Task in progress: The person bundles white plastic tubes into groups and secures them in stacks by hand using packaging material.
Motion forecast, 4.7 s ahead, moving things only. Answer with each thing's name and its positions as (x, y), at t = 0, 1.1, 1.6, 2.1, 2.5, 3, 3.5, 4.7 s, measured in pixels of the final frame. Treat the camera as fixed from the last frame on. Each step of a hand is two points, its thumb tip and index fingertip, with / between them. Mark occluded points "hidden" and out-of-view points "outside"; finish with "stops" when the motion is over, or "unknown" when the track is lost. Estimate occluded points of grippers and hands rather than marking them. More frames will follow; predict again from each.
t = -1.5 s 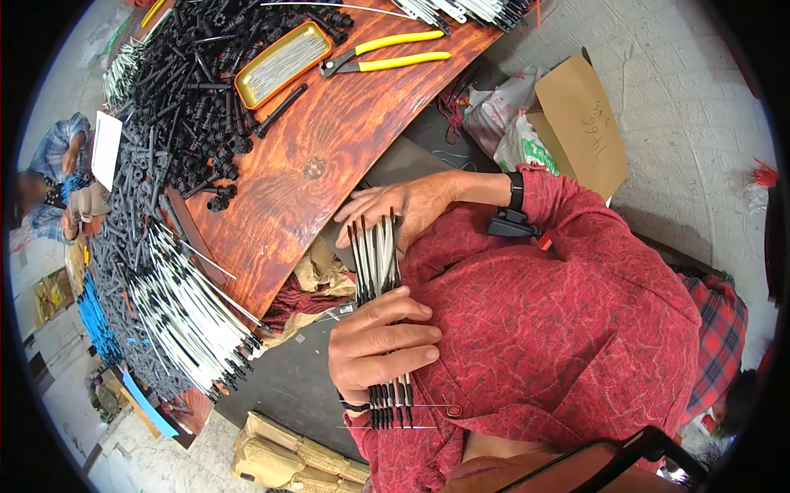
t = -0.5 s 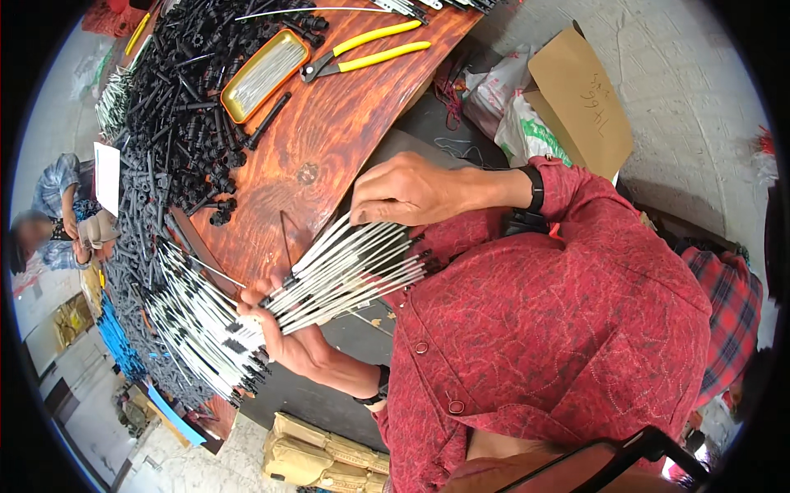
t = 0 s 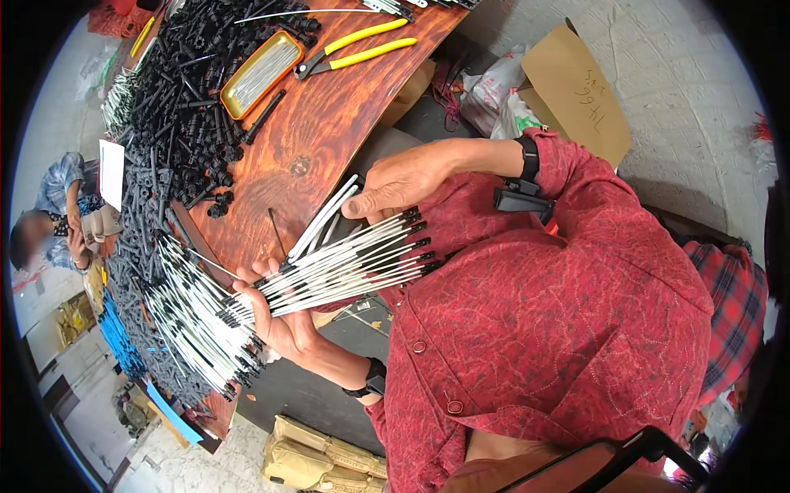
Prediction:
bundle of white plastic ribs with black tips: (327, 271) (329, 288) (325, 297) (319, 298) (308, 333) (291, 225) (296, 196) (290, 188)
left hand: (247, 294)/(238, 284) (251, 302)/(240, 284) (241, 313)/(230, 295) (250, 302)/(239, 283) (245, 352)/(235, 331) (299, 244)/(280, 231) (325, 215)/(315, 202) (332, 196)/(332, 187)
right hand: (349, 215)/(396, 227) (305, 239)/(338, 280) (344, 265)/(340, 248) (341, 296)/(369, 292) (300, 307)/(348, 311) (295, 193)/(303, 229) (265, 168)/(276, 179) (284, 173)/(279, 173)

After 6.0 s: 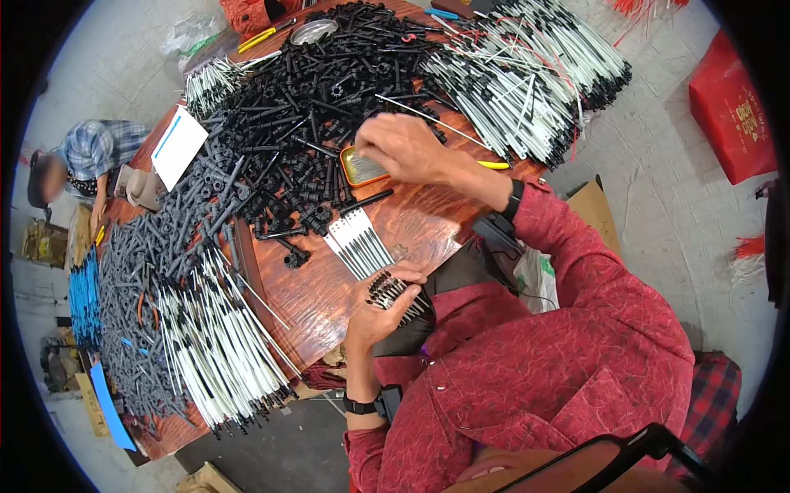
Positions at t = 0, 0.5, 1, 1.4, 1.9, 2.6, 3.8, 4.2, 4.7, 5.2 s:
right hand: (368, 154)/(370, 149) (364, 227)/(361, 227) (386, 221)/(385, 219) (386, 221)/(385, 219) (383, 222)/(376, 220) (379, 223)/(368, 225) (367, 232)/(354, 233) (371, 238)/(355, 238) (366, 241)/(349, 240) (384, 225)/(368, 223)

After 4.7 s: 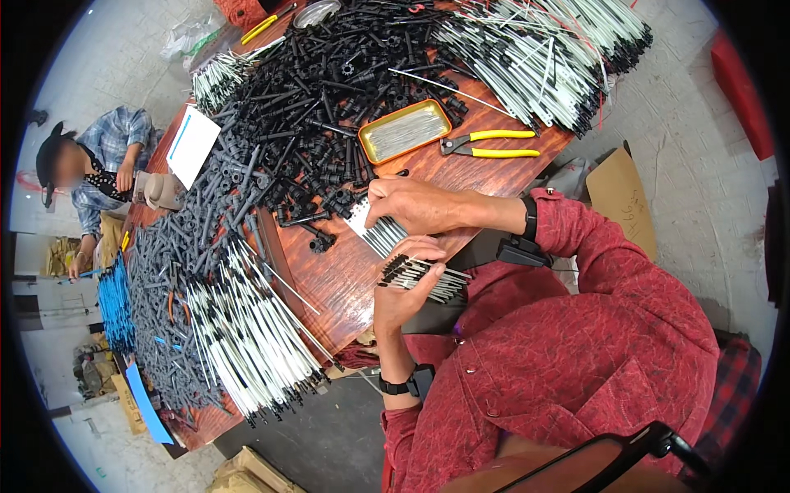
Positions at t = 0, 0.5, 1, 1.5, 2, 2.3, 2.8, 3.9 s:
right hand: (389, 225)/(372, 226) (406, 207)/(389, 207) (400, 223)/(372, 228) (400, 222)/(375, 226) (403, 217)/(379, 214) (393, 215)/(375, 208) (367, 238)/(352, 246) (421, 288)/(386, 276)

